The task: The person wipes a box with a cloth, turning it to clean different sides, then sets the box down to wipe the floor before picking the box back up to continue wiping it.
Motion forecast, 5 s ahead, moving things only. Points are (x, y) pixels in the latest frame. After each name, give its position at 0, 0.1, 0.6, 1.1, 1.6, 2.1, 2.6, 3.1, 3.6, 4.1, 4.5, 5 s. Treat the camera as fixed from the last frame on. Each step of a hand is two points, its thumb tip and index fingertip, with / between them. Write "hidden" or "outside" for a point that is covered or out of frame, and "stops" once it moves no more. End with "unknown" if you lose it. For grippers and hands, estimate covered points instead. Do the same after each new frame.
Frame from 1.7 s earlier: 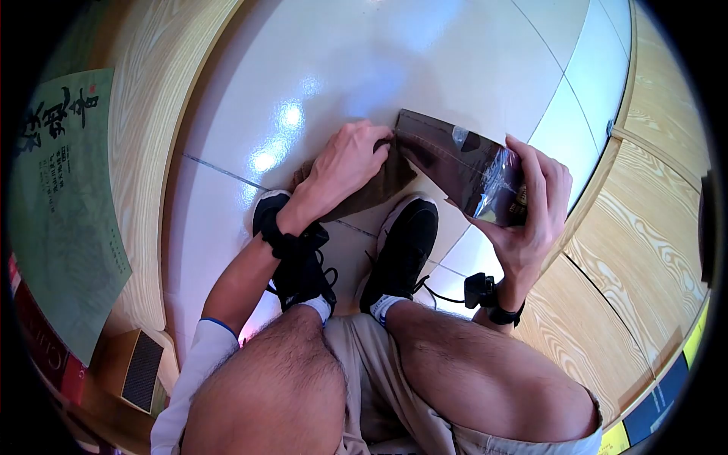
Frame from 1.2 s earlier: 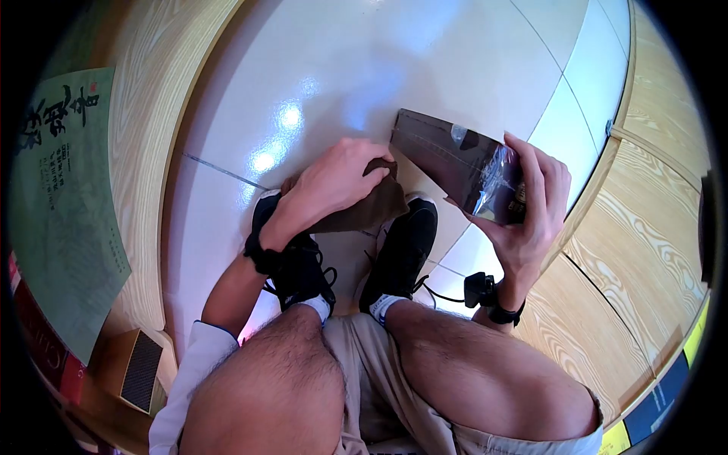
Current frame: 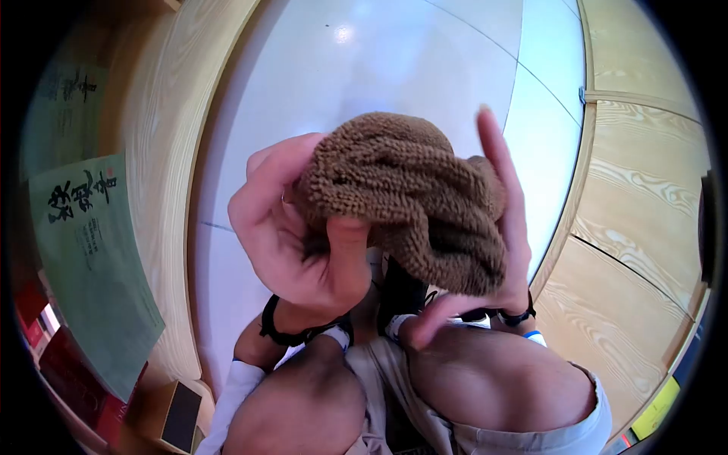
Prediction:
dark red plastic-wrapped box: hidden hidden (466, 187) (459, 190) (446, 195) (415, 198) (385, 180) (354, 172) (336, 158) (293, 163) (290, 163) (284, 168)
brown cloth: (404, 199) (430, 209) (612, 237) (506, 228) (484, 242) (511, 223) (493, 227) (460, 228) (449, 229) (398, 181) (395, 133) (373, 163)
left hand: (357, 214)/(282, 143) (385, 230)/(315, 136) (454, 264)/(398, 166) (480, 184)/(473, 144) (480, 168)/(469, 146) (460, 150)/(465, 134) (431, 144)/(433, 84) (431, 176)/(377, 99) (384, 179)/(367, 105) (329, 177)/(311, 101) (325, 178)/(309, 97) (324, 180)/(296, 99)
right hand: (414, 294)/(466, 125) (409, 241)/(461, 129) (655, 206)/(641, 173) (500, 168)/(493, 163) (462, 215)/(462, 148) (427, 226)/(457, 179) (405, 230)/(437, 195) (393, 223)/(404, 215) (379, 227)/(389, 210) (400, 163)/(397, 142) (400, 127)/(399, 100) (369, 157)/(363, 121)

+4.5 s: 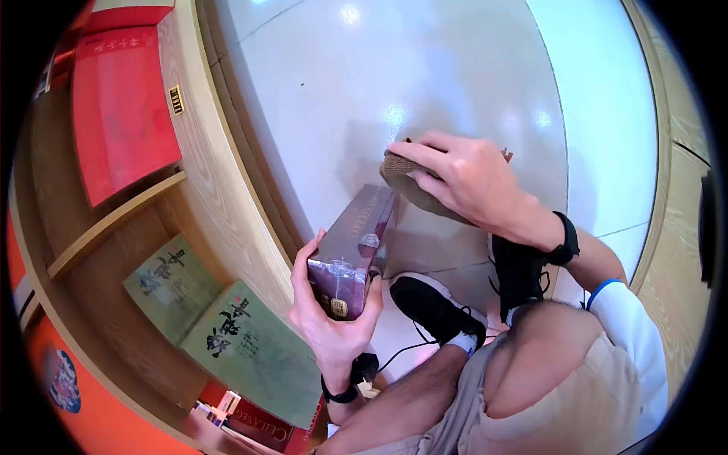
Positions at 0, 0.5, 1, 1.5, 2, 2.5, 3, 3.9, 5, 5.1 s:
dark red plastic-wrapped box: (353, 248) (350, 255) (350, 251) (348, 253) (343, 259) stops
brown cloth: (416, 187) (414, 225) (415, 219) (422, 225) (405, 226) (402, 233) (406, 237) (414, 231) (413, 222) (412, 221)
left hand: (369, 281)/(315, 234) (370, 281)/(307, 245) (368, 272)/(312, 250) stops
right hand: (419, 175)/(400, 148) (408, 220)/(383, 190) (421, 209)/(389, 194) (397, 210)/(385, 191) (371, 234)/(367, 212) (371, 231)/(367, 215) (374, 230)/(370, 214) (382, 219)/(382, 203) (380, 208)/(382, 194) (378, 209)/(380, 196)

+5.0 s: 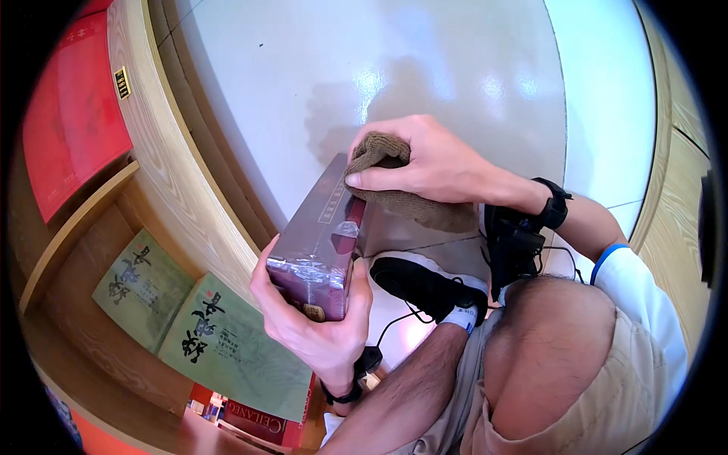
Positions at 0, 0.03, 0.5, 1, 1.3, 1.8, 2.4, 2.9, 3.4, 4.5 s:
brown cloth: (398, 191) (397, 191) (395, 196) (398, 193) (398, 191) (409, 188) (423, 183) (400, 183) (400, 180) (411, 175)
right hand: (357, 177)/(358, 160) (354, 179)/(356, 162) (350, 188)/(354, 170) (352, 181)/(354, 164) (354, 176)/(358, 160) (364, 171)/(367, 157) (382, 165)/(381, 148) (356, 167)/(357, 149) (353, 168)/(354, 153) (368, 156)/(371, 143)

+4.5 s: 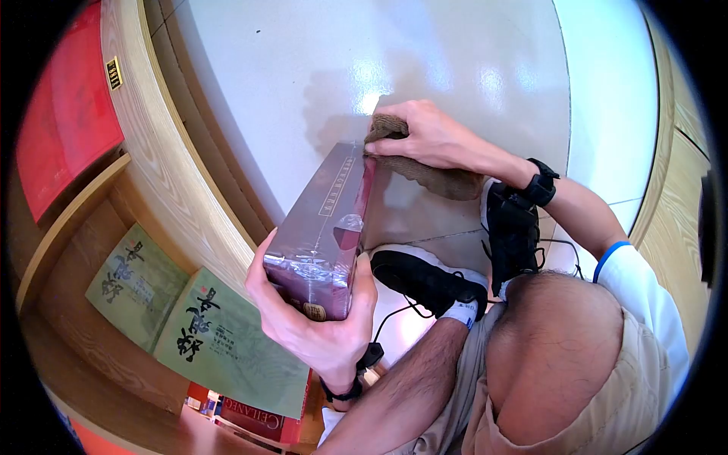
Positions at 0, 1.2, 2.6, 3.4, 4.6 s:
dark red plastic-wrapped box: (320, 233) (319, 234) (321, 236) (331, 241) (340, 249)
brown cloth: (414, 166) (403, 165) (405, 162) (437, 173) (458, 215)
left hand: (351, 258)/(275, 229) (358, 257)/(273, 228) (358, 254)/(274, 228) (354, 250)/(274, 229) (347, 246)/(251, 227)
right hand: (369, 146)/(372, 133) (359, 154)/(353, 132) (374, 136)/(364, 120) (411, 150)/(401, 131) (420, 220)/(393, 162)

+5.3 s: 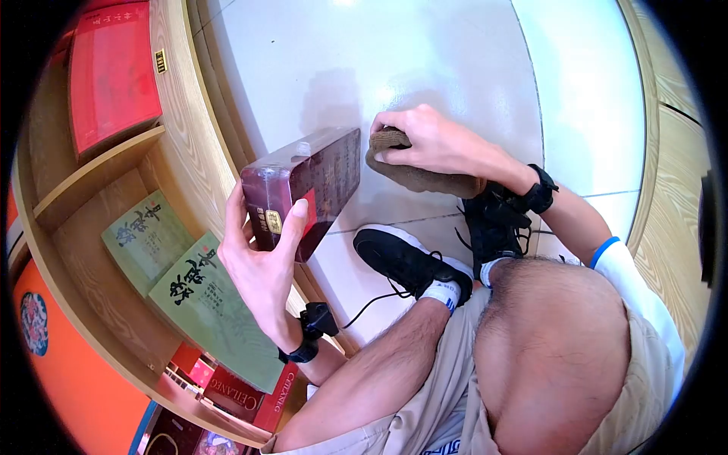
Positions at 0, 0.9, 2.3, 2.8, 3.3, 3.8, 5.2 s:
brown cloth: (414, 173) (377, 164) (332, 184) (328, 206) (336, 241) (330, 173) (321, 204)
left hand: (301, 199)/(248, 173) (249, 186)/(230, 166) (261, 183)/(263, 160) stops
right hand: (384, 153)/(377, 130) (353, 148)/(342, 123) (329, 184)/(301, 154) (326, 211)/(296, 177) (338, 246)/(305, 224) (327, 176)/(297, 143) (316, 210)/(286, 184)

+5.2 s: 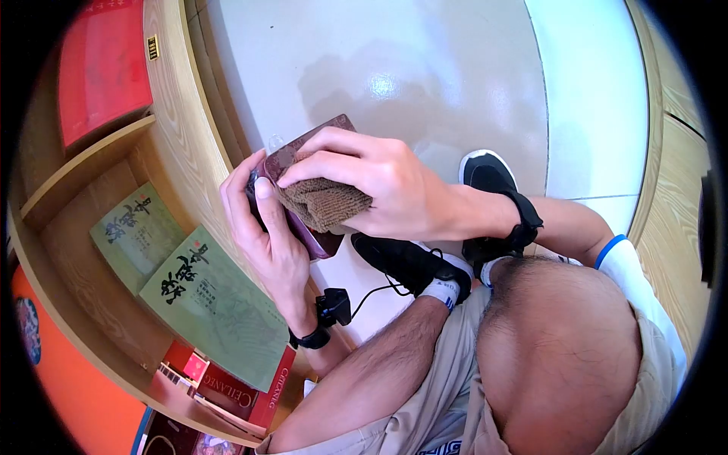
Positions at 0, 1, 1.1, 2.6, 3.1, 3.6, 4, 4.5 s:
brown cloth: (325, 202) (358, 212) (357, 213) (363, 152) (346, 156) (356, 177) (360, 198) (371, 208)
right hand: (319, 208)/(287, 180) (349, 222)/(326, 191) (349, 222)/(327, 191) (367, 163)/(341, 112) (353, 163)/(325, 131) (360, 182)/(326, 155) (357, 206)/(332, 180) (371, 208)/(342, 196)

